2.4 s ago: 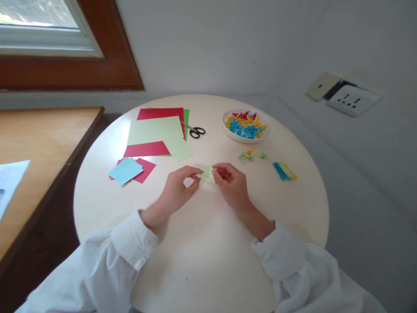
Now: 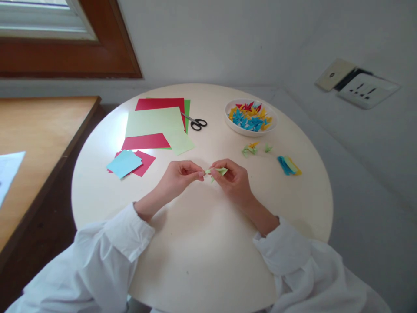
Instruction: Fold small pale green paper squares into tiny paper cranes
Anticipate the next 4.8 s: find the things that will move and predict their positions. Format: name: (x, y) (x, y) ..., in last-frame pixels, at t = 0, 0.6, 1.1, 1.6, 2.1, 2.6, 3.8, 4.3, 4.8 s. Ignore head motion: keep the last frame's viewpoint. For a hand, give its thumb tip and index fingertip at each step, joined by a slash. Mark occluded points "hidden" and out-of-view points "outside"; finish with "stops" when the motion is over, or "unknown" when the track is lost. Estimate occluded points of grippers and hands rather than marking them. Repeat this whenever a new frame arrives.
pale green folded paper crane: (215, 172) (215, 173) (214, 174) (214, 174) (215, 174) (215, 175) (222, 180) (221, 180) (219, 179)
left hand: (206, 175)/(204, 177) (205, 178)/(202, 179) (207, 177)/(201, 177) (209, 179)/(202, 178) (208, 178)/(201, 178) (207, 178)/(202, 179) (208, 179)/(210, 187) (206, 176)/(207, 188) (210, 175)/(209, 185)
right hand: (212, 170)/(214, 173) (210, 172)/(212, 174) (209, 173)/(212, 177) (210, 173)/(211, 177) (210, 173)/(211, 177) (210, 173)/(212, 177) (213, 178)/(214, 181) (211, 177)/(213, 180) (208, 177)/(209, 179)

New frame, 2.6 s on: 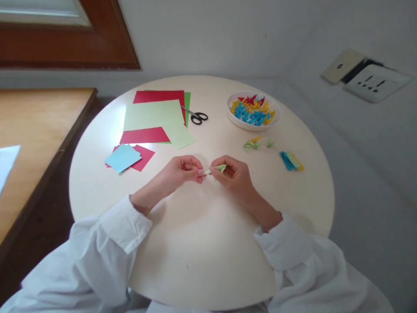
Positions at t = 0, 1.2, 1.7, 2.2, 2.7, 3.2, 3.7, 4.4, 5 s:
pale green folded paper crane: (216, 170) (224, 175) (223, 175) (220, 174) (209, 163) (209, 164) (207, 166) (202, 166) (199, 167)
left hand: (208, 173)/(203, 174) (209, 173)/(211, 182) (207, 171)/(208, 183) (211, 170)/(210, 180) (203, 168)/(205, 172) (203, 170)/(205, 176) (202, 171)/(202, 176) (203, 168)/(206, 164) (201, 166)/(201, 167)

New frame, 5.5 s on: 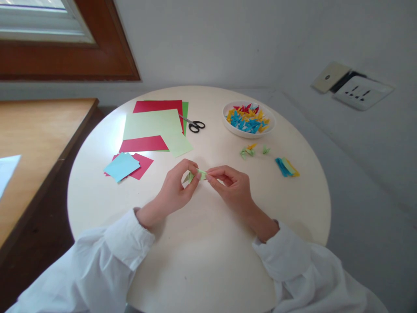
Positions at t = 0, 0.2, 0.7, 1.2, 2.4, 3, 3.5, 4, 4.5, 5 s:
pale green folded paper crane: (196, 176) (196, 177) (197, 178) (198, 177) (197, 175) (196, 174) (196, 174) (199, 172) (204, 171) (204, 174)
left hand: (198, 174)/(196, 178) (198, 175)/(196, 176) (201, 175)/(196, 179) (203, 175)/(196, 179) (200, 172)/(193, 176) (200, 172)/(192, 176) (200, 173)/(194, 174) (200, 176)/(205, 168) (204, 176)/(202, 163) (200, 172)/(198, 170)
right hand: (207, 178)/(208, 179) (207, 179)/(209, 181) (207, 179)/(210, 182) (206, 179)/(209, 181) (205, 176)/(214, 174) (205, 175)/(212, 171) (204, 173)/(208, 168) (205, 174)/(208, 170) (206, 172)/(209, 169) (204, 177)/(202, 172)

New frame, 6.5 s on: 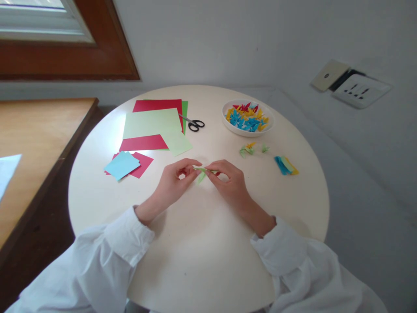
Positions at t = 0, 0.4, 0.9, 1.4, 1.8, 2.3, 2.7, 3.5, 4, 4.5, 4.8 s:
pale green folded paper crane: (202, 172) (212, 175) (212, 175) (214, 174) (213, 176) (212, 176) (212, 176) (214, 173) (216, 177) (208, 172) (208, 173)
left hand: (201, 171)/(202, 169) (204, 175)/(204, 176) (206, 176)/(204, 180) (199, 182)/(199, 181) (205, 180)/(201, 180) (203, 179)/(200, 182) (204, 177)/(204, 186) (202, 176)/(200, 185) (210, 177)/(207, 188) (201, 174)/(205, 179) (199, 173)/(204, 179)
right hand: (206, 171)/(204, 172) (202, 180)/(211, 173) (207, 176)/(211, 178) (210, 172)/(212, 176) (208, 174)/(211, 178) (208, 174)/(212, 178) (208, 173)/(213, 179) (210, 172)/(214, 176) (208, 176)/(210, 180) (208, 173)/(206, 176) (208, 173)/(206, 174)

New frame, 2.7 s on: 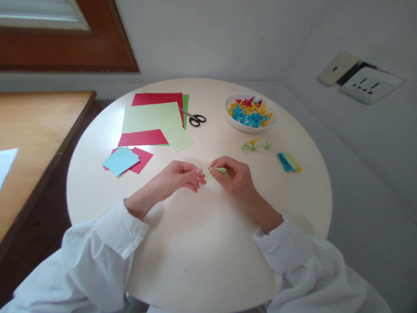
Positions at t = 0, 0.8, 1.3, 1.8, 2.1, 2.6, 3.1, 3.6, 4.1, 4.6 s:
left hand: (205, 173)/(205, 182) (203, 172)/(201, 182) (212, 173)/(208, 185) (202, 170)/(206, 175) (200, 169)/(205, 175) (206, 172)/(208, 173) (207, 171)/(207, 173) (208, 170)/(210, 170) stops
right hand: (209, 169)/(214, 175) (212, 168)/(216, 172) (209, 172)/(211, 176) (210, 169)/(208, 172) stops

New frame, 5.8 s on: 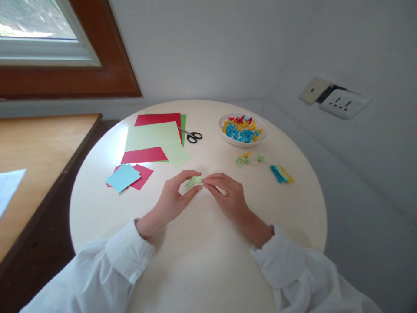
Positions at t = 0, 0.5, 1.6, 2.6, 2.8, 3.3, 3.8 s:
left hand: (199, 186)/(200, 174) (196, 184)/(199, 183) (196, 183)/(196, 186) (197, 185)/(195, 189) (198, 184)/(195, 189) (198, 184)/(196, 182) (197, 182)/(198, 176)
right hand: (206, 184)/(201, 185) (205, 184)/(204, 183) (205, 180)/(206, 182) (204, 181)/(205, 184) (205, 180)/(206, 183) (205, 179)/(207, 179) (202, 179)/(205, 173)

